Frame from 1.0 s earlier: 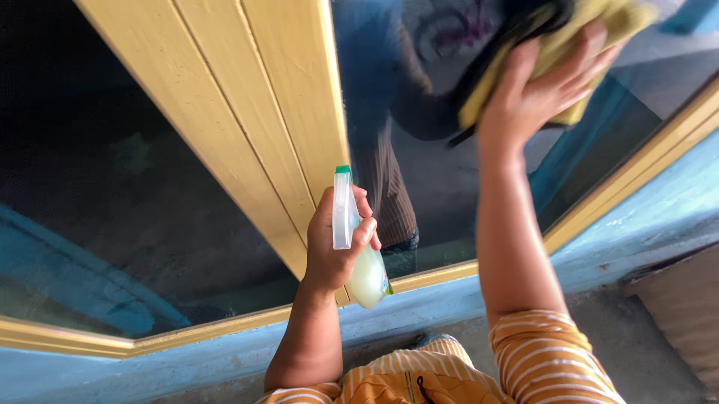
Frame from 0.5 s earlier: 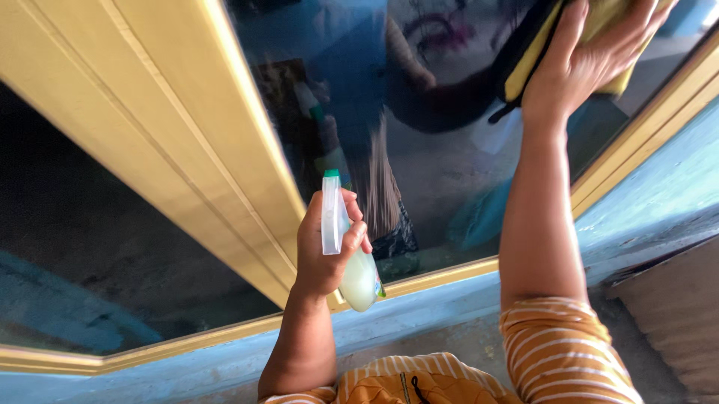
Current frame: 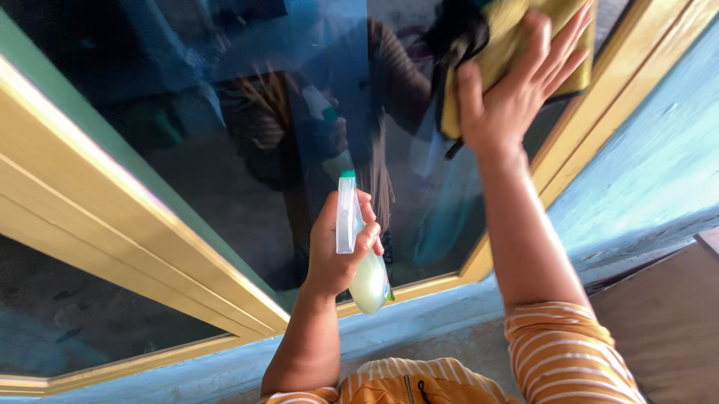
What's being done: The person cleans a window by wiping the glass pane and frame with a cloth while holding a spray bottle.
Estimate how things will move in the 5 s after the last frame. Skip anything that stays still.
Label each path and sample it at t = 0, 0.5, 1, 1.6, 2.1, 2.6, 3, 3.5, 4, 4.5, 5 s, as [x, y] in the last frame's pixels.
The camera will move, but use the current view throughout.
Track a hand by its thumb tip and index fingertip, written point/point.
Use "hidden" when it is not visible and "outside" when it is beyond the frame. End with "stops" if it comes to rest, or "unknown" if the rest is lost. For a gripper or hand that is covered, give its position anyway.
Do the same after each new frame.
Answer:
spray bottle with green nozzle: [358, 247] [361, 246] [363, 245] [358, 242] [361, 244] [364, 241] [352, 243] [335, 244] [309, 252] [270, 271] [233, 278]
yellow cloth with black trim: [515, 56] [546, 57] [510, 88] [510, 77] [543, 31] [553, 28] [502, 63] [439, 89] [424, 78] [429, 62] [414, 65]
left hand: [376, 230]/[369, 202] [377, 230]/[370, 202] [382, 228]/[374, 202] [378, 226]/[369, 198] [376, 227]/[370, 199] [379, 226]/[371, 199] [367, 226]/[358, 199] [349, 227]/[339, 200] [321, 233]/[310, 208] [279, 249]/[267, 225] [242, 255]/[228, 232]
right hand: [468, 68]/[537, 21] [520, 75]/[578, 39] [477, 89]/[547, 60] [475, 85]/[547, 52] [508, 18]/outside [522, 10]/outside [461, 61]/[529, 13] [397, 96]/[453, 43] [372, 96]/[432, 43] [384, 78]/[453, 32] [397, 66]/[468, 31]

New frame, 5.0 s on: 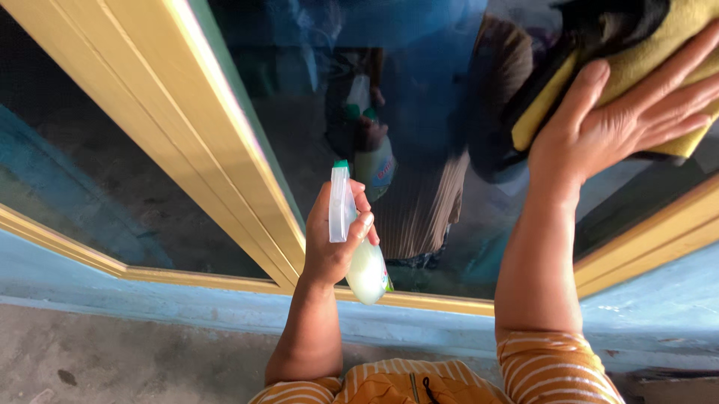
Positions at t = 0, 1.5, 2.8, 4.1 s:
spray bottle with green nozzle: [354, 236] [296, 225] [324, 212] [362, 208]
yellow cloth with black trim: [612, 76] [455, 100] [577, 88] [586, 126]
left hand: [369, 217]/[361, 191] [307, 207]/[300, 183] [336, 199]/[336, 172] [379, 199]/[385, 172]
right hand: [595, 73]/[700, 53] [405, 102]/[468, 68] [532, 93]/[620, 71] [536, 138]/[597, 101]

